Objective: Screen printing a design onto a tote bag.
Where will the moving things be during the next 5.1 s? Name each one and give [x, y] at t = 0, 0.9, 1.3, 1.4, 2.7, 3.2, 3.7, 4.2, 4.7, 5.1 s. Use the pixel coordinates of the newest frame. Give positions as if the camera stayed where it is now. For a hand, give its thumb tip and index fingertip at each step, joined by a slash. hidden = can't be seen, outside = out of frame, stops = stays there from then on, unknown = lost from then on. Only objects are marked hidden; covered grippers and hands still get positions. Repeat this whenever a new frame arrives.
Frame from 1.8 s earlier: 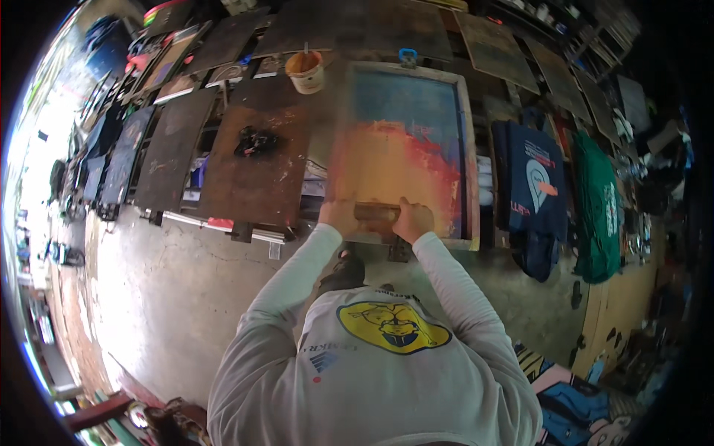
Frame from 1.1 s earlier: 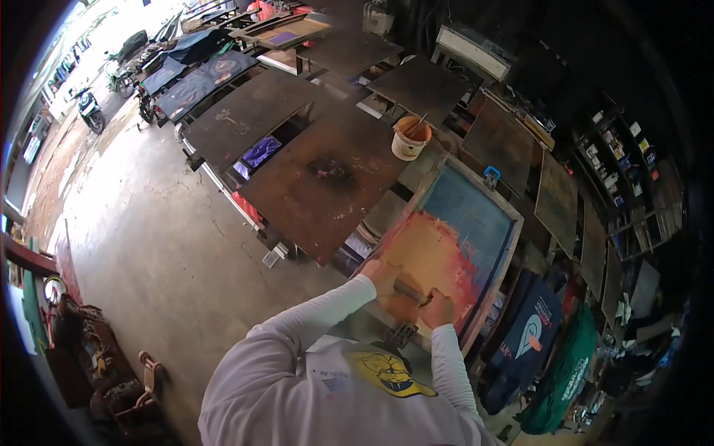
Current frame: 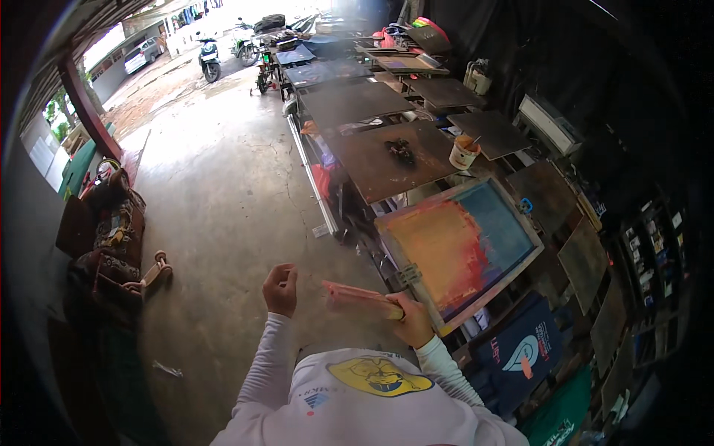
wooden squeegee: [361, 300] [356, 285] [435, 269] [438, 266] [459, 236] [452, 233] [458, 231] [419, 251] [427, 246] [472, 222]
left hand: [293, 270]/[292, 267] [255, 284]/[255, 284] [360, 258]/[359, 252] [384, 261]/[386, 248] [455, 222]/[464, 219] [443, 225]/[450, 217] [453, 221]/[460, 214] [406, 246]/[417, 232] [415, 243]/[422, 231] [464, 218]/[465, 211]
right hand: [388, 313]/[390, 299] [349, 323]/[343, 325] [424, 299]/[420, 294] [428, 298]/[425, 292] [464, 249]/[471, 248] [459, 247]/[461, 250] [467, 242]/[470, 244] [425, 265]/[434, 264] [436, 263]/[441, 261] [478, 237]/[479, 237]

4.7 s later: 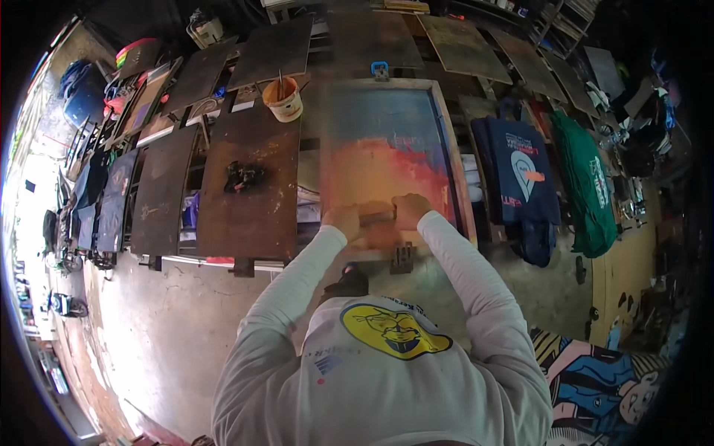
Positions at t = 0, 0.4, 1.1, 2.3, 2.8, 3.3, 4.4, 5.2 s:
wooden squeegee: [376, 215] [373, 145] [373, 189] [368, 152] [373, 223] [366, 147] [365, 142] [372, 227]
left hand: [366, 228]/[355, 211] [366, 155]/[355, 145] [366, 197]/[357, 183] [359, 160]/[348, 148] [361, 233]/[349, 215] [357, 155]/[348, 139] [362, 149]/[343, 141] [366, 237]/[352, 217]
right hand: [400, 216]/[399, 208] [392, 150]/[392, 147] [395, 193]/[398, 187] [386, 156]/[388, 151] [395, 225]/[395, 215] [384, 147]/[386, 141] [385, 144]/[385, 142] [396, 227]/[397, 217]

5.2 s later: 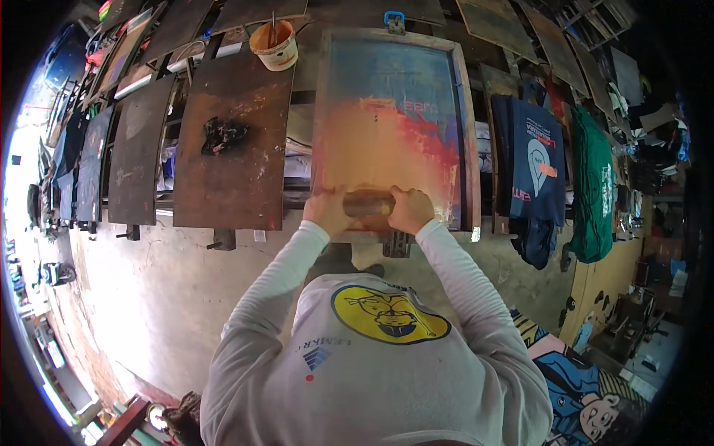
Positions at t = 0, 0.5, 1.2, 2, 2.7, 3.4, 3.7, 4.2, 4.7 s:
wooden squeegee: [367, 205] [369, 145] [364, 204] [364, 196] [363, 199] [441, 189] [375, 184] [447, 171] [447, 178]
left hand: [360, 216]/[345, 191] [367, 155]/[348, 137] [362, 223]/[345, 195] [352, 209]/[342, 181] [356, 205]/[344, 180] [428, 184]/[438, 164] [365, 180]/[372, 159] [434, 171]/[439, 150] [433, 182]/[440, 163]
right hand: [394, 207]/[396, 195] [394, 152]/[396, 146] [392, 213]/[391, 207] [390, 207]/[393, 195] [377, 210]/[392, 199] [428, 204]/[438, 217] [368, 198]/[380, 218] [448, 200]/[449, 200] [442, 206]/[448, 206]

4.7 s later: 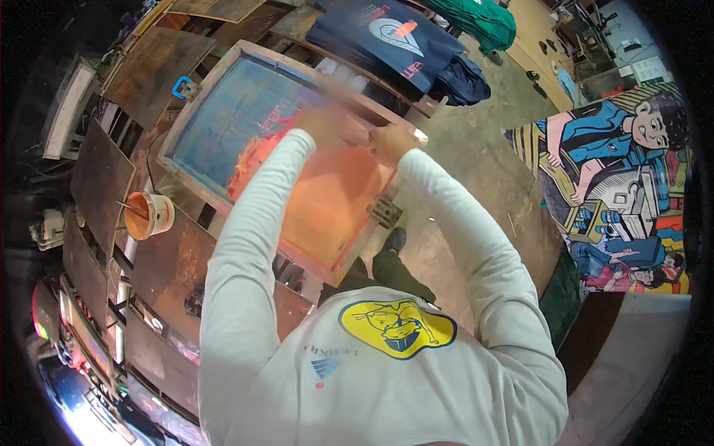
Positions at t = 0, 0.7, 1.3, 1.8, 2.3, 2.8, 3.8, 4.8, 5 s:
wooden squeegee: [351, 132] [349, 153] [354, 165] [367, 136] [331, 177] [365, 143] [364, 149] [334, 174] [352, 161]
left hand: [347, 148]/[334, 130] [343, 161]/[328, 144] [343, 175]/[338, 155] [360, 150]/[348, 129] [323, 182]/[311, 165] [358, 151]/[348, 131] [362, 163]/[346, 145] [325, 185]/[311, 167] [347, 168]/[332, 149]
right hand: [374, 153]/[377, 146] [373, 166]/[372, 161] [369, 190]/[372, 180] [385, 155]/[387, 150] [351, 192]/[353, 183] [381, 164]/[383, 154] [386, 166]/[385, 153] [355, 188]/[355, 177] [365, 177]/[365, 164]

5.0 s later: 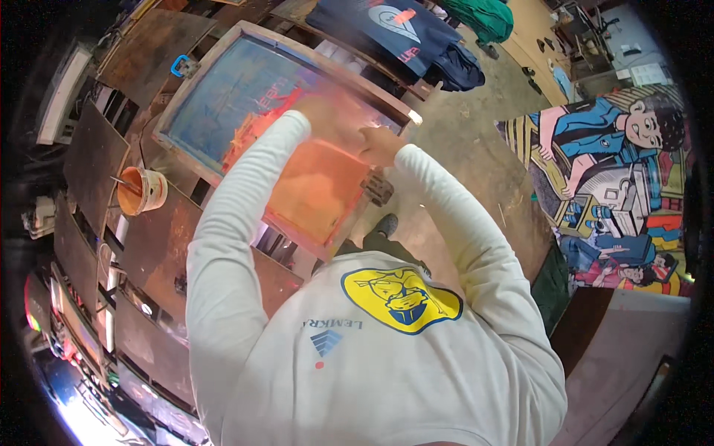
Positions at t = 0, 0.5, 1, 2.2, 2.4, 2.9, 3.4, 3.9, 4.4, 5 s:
wooden squeegee: [347, 136] [344, 137] [335, 142] [330, 146] [310, 172] [315, 176] [286, 192] [314, 185] [323, 194] [330, 189]
left hand: [342, 142]/[328, 123] [336, 145]/[324, 128] [327, 152]/[314, 135] [326, 153]/[315, 133] [302, 182]/[294, 160] [309, 179]/[301, 158] [282, 193]/[270, 177] [301, 202]/[281, 189] [316, 212]/[291, 204] [319, 209]/[294, 210]
right hand: [360, 152]/[360, 140] [363, 154]/[362, 140] [357, 157]/[355, 147] [350, 165]/[353, 153] [328, 196]/[333, 181] [330, 198]/[331, 181] [305, 210]/[306, 188] [352, 136]/[329, 131] [351, 158]/[334, 148] [350, 151]/[348, 145]

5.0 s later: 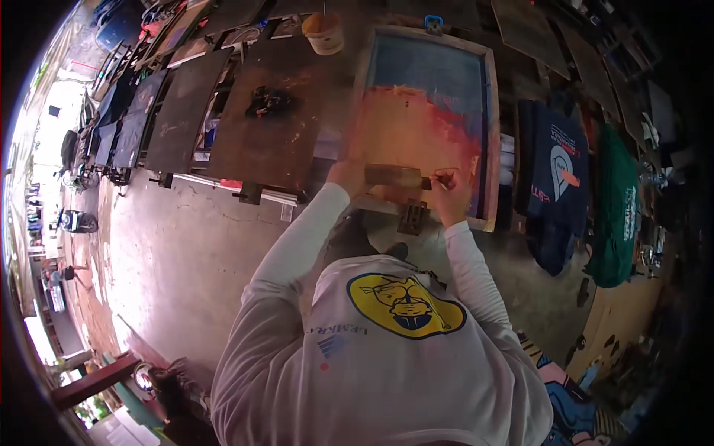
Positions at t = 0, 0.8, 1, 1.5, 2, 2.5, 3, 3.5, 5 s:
wooden squeegee: [394, 180] [400, 126] [393, 147] [388, 186] [388, 143] [387, 174] [394, 153] [389, 186] [353, 223]
left hand: [373, 179]/[363, 159] [382, 131]/[379, 106] [378, 153]/[375, 126] [376, 192]/[368, 170] [371, 153]/[365, 133] [368, 177]/[364, 156] [375, 155]/[371, 138] [369, 189]/[365, 165] [273, 258]/[278, 236]
right hand: [433, 179]/[438, 175] [422, 145]/[425, 134] [416, 162]/[419, 150] [414, 195]/[415, 185] [411, 153]/[414, 147] [413, 184]/[416, 177] [414, 163]/[418, 155] [412, 197]/[413, 185] [374, 251]/[375, 244]

